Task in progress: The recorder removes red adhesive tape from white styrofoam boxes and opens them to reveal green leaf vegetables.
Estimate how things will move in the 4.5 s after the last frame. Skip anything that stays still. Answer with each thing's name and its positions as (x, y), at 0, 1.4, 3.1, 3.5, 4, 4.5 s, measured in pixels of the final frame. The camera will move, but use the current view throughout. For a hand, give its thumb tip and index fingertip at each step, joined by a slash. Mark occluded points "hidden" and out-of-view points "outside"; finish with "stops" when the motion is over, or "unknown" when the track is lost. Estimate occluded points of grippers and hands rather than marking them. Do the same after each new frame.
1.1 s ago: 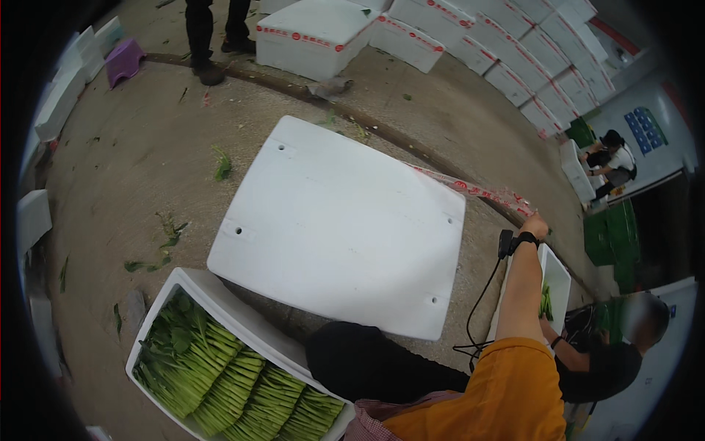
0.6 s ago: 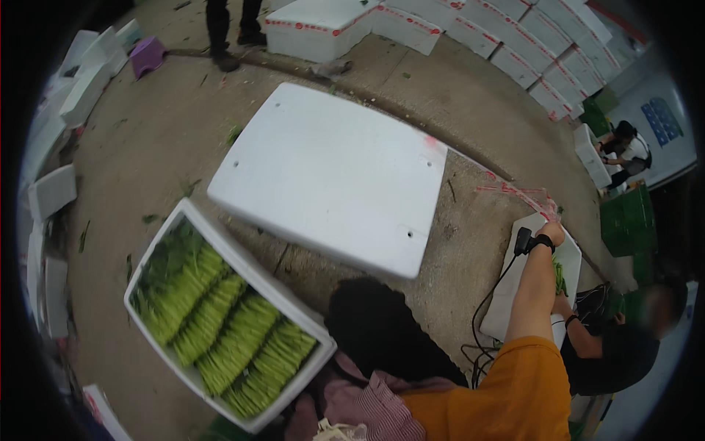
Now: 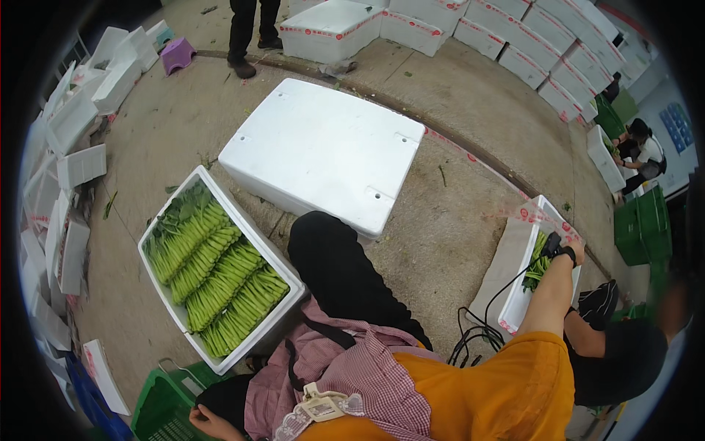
red printed adhesive tape: (509, 190) (401, 203) (386, 251) (398, 245) (392, 229) (355, 157)
white styrofoam box lid: (325, 149) (325, 149) (317, 154) (313, 154) (301, 142) (270, 82)
right hand: (567, 245)/(570, 246) (407, 180)/(417, 175) (388, 205)/(385, 218) (388, 197)/(384, 206) (385, 155)/(380, 157) (328, 70)/(333, 78)

